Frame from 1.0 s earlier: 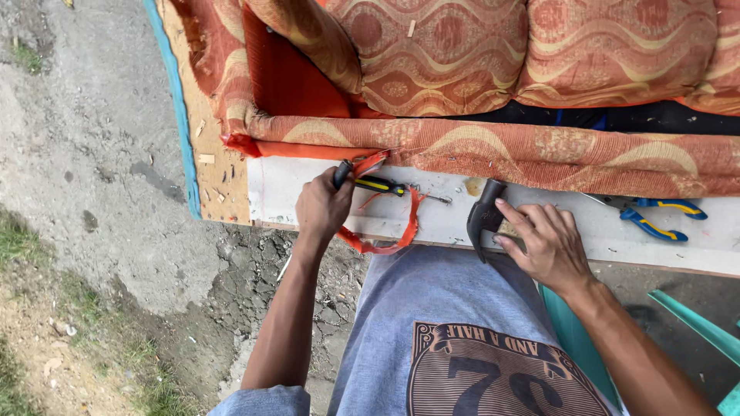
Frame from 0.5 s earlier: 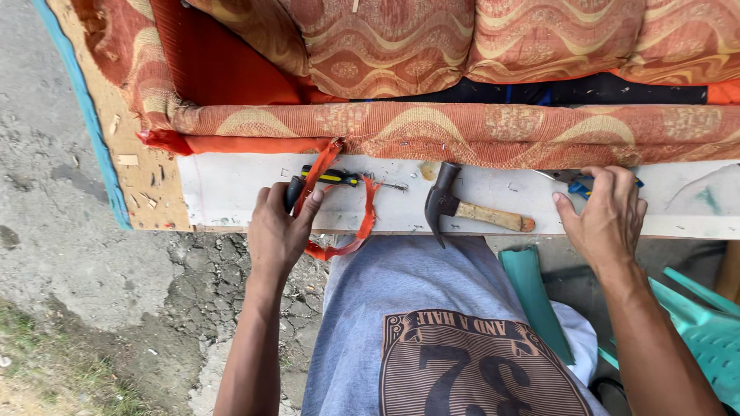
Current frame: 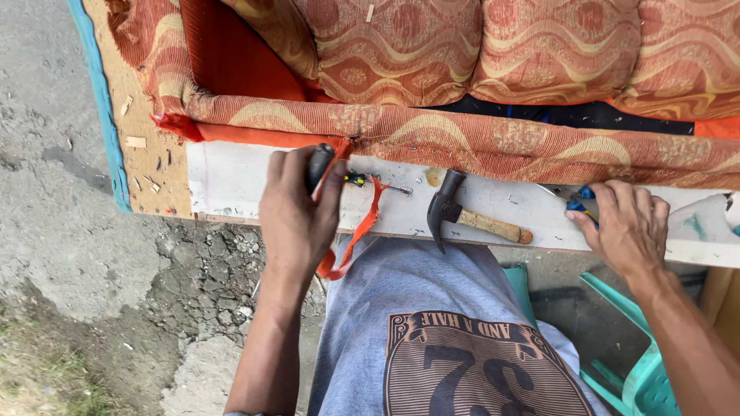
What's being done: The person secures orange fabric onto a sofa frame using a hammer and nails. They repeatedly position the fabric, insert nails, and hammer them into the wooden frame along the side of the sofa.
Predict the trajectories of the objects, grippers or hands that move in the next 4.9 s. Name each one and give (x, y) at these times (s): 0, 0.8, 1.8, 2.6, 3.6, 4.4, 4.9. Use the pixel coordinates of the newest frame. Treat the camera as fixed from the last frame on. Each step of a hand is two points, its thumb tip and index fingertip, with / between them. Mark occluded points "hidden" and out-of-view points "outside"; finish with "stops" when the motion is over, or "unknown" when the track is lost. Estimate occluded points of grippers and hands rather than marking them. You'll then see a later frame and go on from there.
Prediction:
blue and yellow needle-nose pliers: (582, 201) (520, 166) (506, 124) (480, 118) (478, 122) (488, 124) (482, 126)
black-handled long screwdriver: (317, 169) (311, 206) (320, 221) (324, 222) (330, 224) (332, 226) (338, 223)
orange fabric strip: (353, 237) (335, 180) (336, 188) (339, 188) (345, 187) stops
left hand: (341, 164)/(319, 154) (331, 202)/(310, 195) (335, 218)/(318, 213) (339, 221)/(324, 219) (347, 222)/(331, 219) (348, 225)/(331, 220) (353, 222)/(336, 216)
right hand: (569, 217)/(595, 186) (515, 184)/(534, 186) (518, 133)/(527, 121) (500, 133)/(515, 113) (491, 134)/(508, 122) (495, 146)/(518, 127) (491, 135)/(495, 111)

